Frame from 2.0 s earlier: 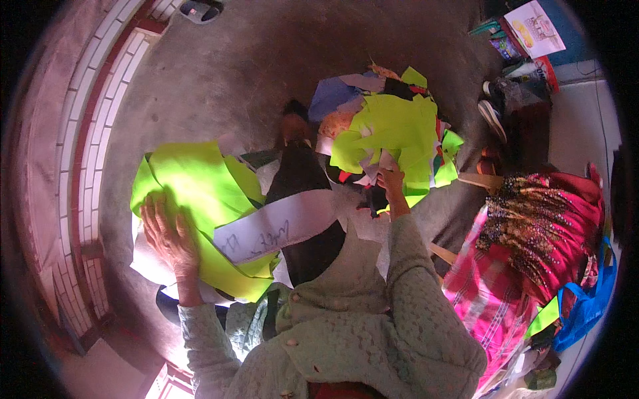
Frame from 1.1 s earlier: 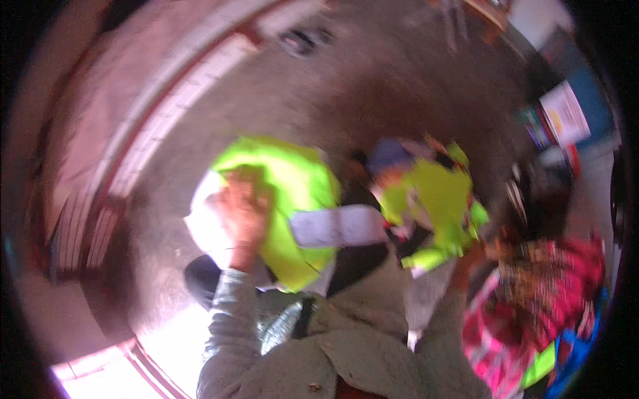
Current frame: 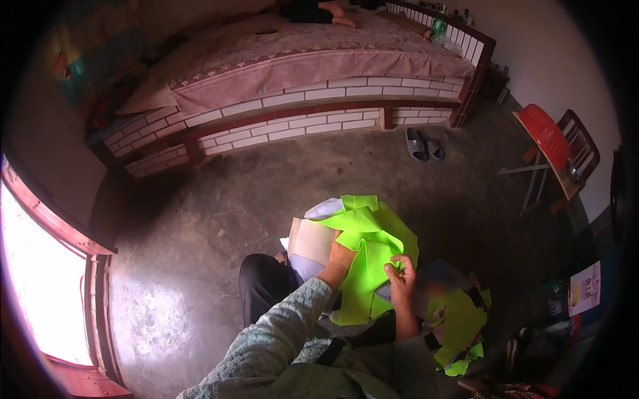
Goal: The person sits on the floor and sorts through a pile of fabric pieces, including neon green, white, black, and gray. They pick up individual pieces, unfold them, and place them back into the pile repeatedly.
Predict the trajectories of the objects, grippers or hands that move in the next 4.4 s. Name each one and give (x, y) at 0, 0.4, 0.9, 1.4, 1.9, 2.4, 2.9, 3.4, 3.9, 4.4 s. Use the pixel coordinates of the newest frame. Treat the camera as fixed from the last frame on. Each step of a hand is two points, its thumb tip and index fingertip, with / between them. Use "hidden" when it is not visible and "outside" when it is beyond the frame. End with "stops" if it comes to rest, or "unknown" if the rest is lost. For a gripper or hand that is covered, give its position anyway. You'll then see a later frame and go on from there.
large neon green fabric piece: (357, 221) (357, 219) (360, 217) (364, 221) (366, 220) (371, 223) (371, 215) (318, 219) (357, 190) (320, 228)
triangular neon green fabric piece: (371, 261) (370, 260) (370, 260) (368, 267) (367, 268) (366, 267) (357, 263) stops
left hand: (365, 243)/(364, 230) (368, 242)/(366, 225) (366, 238)/(366, 225) (327, 236)/(326, 227) (355, 236)/(354, 219) (363, 210)/(366, 205) (344, 198)/(359, 191) (301, 185)/(315, 181) (349, 150)/(348, 151) (289, 222)/(293, 222)
right hand: (386, 266)/(392, 261) (385, 267)/(390, 263) (384, 268)/(391, 260) (385, 266)/(400, 248) (384, 267)/(399, 249) (384, 267)/(398, 249) (374, 269)/(383, 257) (378, 271)/(380, 266) stops

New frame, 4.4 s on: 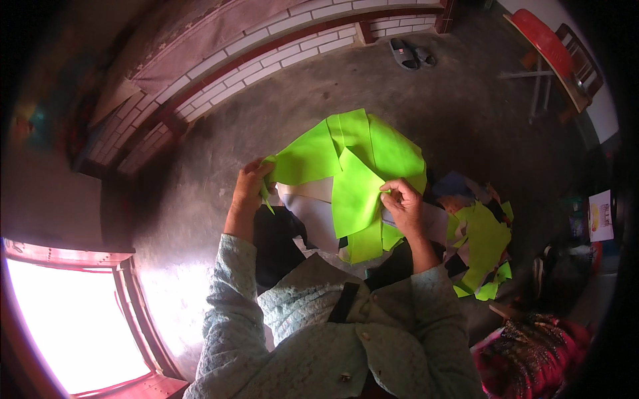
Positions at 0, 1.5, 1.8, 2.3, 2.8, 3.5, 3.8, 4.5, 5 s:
large neon green fabric piece: (306, 160) (298, 122) (311, 158) (313, 173) (315, 172) (316, 171) (315, 172) (314, 172) (312, 161)
triangular neon green fabric piece: (354, 194) (355, 194) (357, 194) (361, 192) (361, 191) (360, 190) (361, 191) (362, 191) (399, 202)
left hand: (271, 162)/(276, 161) (286, 127)/(287, 126) (324, 202)/(327, 196) (288, 196)/(280, 183) (285, 195)/(284, 182) (290, 190)/(288, 170) (284, 194)/(282, 181) (275, 207)/(263, 187) (304, 213)/(303, 199)
right hand: (383, 196)/(384, 191) (382, 196)/(383, 190) (382, 196)/(384, 190) (385, 195)/(387, 189) (386, 195)/(388, 188) (386, 196)/(388, 189) (387, 195)/(388, 187) (389, 197)/(391, 190) (409, 184)/(412, 179)

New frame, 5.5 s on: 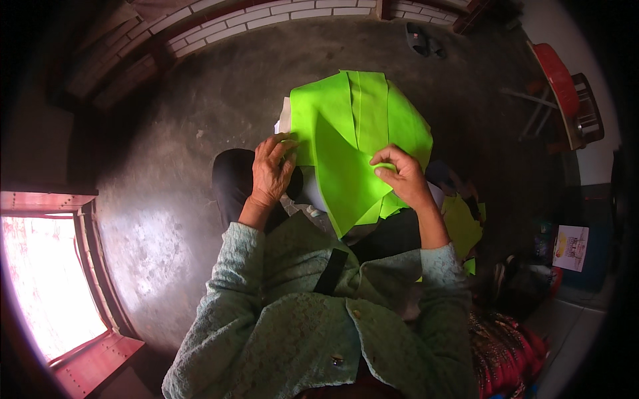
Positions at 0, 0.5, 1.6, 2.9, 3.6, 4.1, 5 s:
left hand: (293, 156)/(293, 143) (294, 155)/(292, 141) (347, 165)/(348, 136) (346, 162)/(347, 134) unknown
right hand: (378, 174)/(376, 164) (394, 165)/(398, 149) (346, 195)/(354, 162) (392, 174)/(396, 164) (389, 173)/(389, 168) stops

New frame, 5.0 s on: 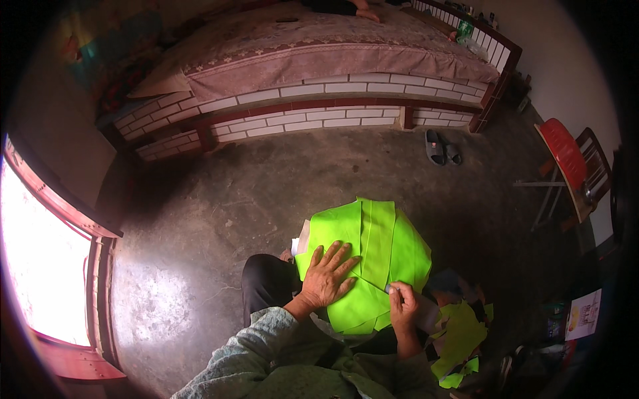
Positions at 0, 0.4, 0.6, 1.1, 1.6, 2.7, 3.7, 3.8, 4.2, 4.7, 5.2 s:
right hand: (391, 290)/(392, 285) (390, 290)/(391, 285) (390, 290)/(392, 285) (391, 290)/(392, 285) (391, 290)/(392, 285) (391, 290)/(393, 284) (391, 289)/(393, 284) (392, 288)/(393, 284) (391, 287)/(393, 283) (382, 289)/(384, 284) (402, 299)/(406, 290)

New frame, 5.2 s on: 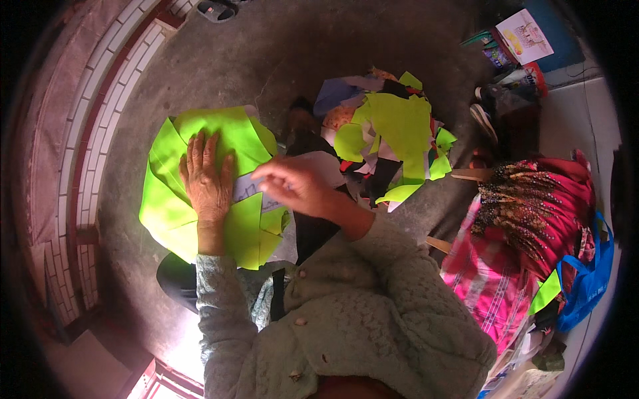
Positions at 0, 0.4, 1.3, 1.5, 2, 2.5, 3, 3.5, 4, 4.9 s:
small neon green fabric piece: hidden hidden hidden hidden hidden (412, 115) (458, 119) (396, 93) (152, 236) (167, 242)
neon green fabric scraps: hidden hidden (396, 122) (396, 122) (398, 120) (418, 126) (462, 139) (420, 133) (208, 183) (251, 160)
small white fabric scrap: hidden hidden hidden hidden hidden hidden hidden hidden (242, 190) (296, 150)
left hand: (228, 157)/(213, 134) (226, 160)/(212, 136) (224, 165)/(204, 146) (223, 166)/(203, 147) (222, 167)/(202, 150) (225, 167)/(205, 147) (227, 160)/(211, 136) (201, 152)/(193, 131) (178, 237)/(162, 222) (147, 270)/(160, 231)
right hand: (265, 187)/(258, 176) (364, 141)/(361, 141) (387, 153)/(406, 136) (394, 153)/(407, 138) (403, 143)/(411, 136) (433, 138)/(433, 134) (484, 137)/(475, 127) (455, 107)/(429, 85) (227, 161)/(221, 149) (287, 138)/(269, 140)

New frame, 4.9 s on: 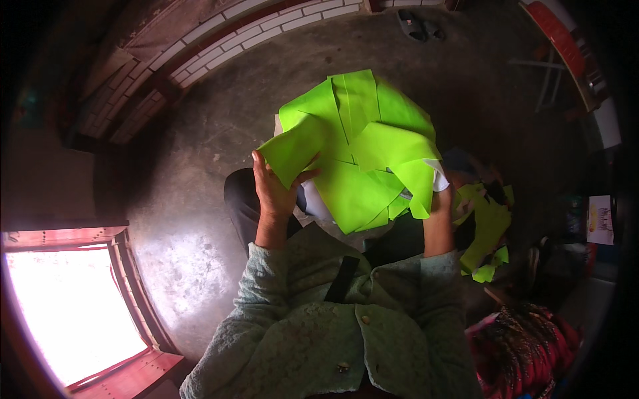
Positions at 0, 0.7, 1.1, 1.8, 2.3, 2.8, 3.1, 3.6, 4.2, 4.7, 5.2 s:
small neon green fabric piece: (292, 150) (314, 163) (317, 170) stops
neon green fabric scraps: (396, 155) (395, 153) (397, 152) (393, 149) (385, 120) (383, 156) (382, 157) (382, 157) (382, 152) (383, 145) (421, 141)
small white fabric scrap: (437, 175) (434, 173) (436, 172) (409, 174) (428, 135) (398, 163) (399, 171) stops
left hand: (253, 152)/(293, 136) (323, 189)/(330, 183) (327, 203)/(334, 200) (344, 188)/(335, 156) (353, 186)/(341, 154) (350, 187)/(339, 154) (350, 187)/(339, 154) (346, 182)/(338, 154) (360, 145)/(360, 131) (356, 123)/(355, 120) (419, 95)/(434, 78)
right hand: (434, 162)/(421, 153) (435, 160)/(423, 150) (434, 160)/(423, 150) (415, 153)/(415, 140) (415, 120)/(402, 114) (406, 166)/(411, 148) (413, 181)/(433, 159) (396, 186)/(405, 172) (409, 181)/(410, 176) stops

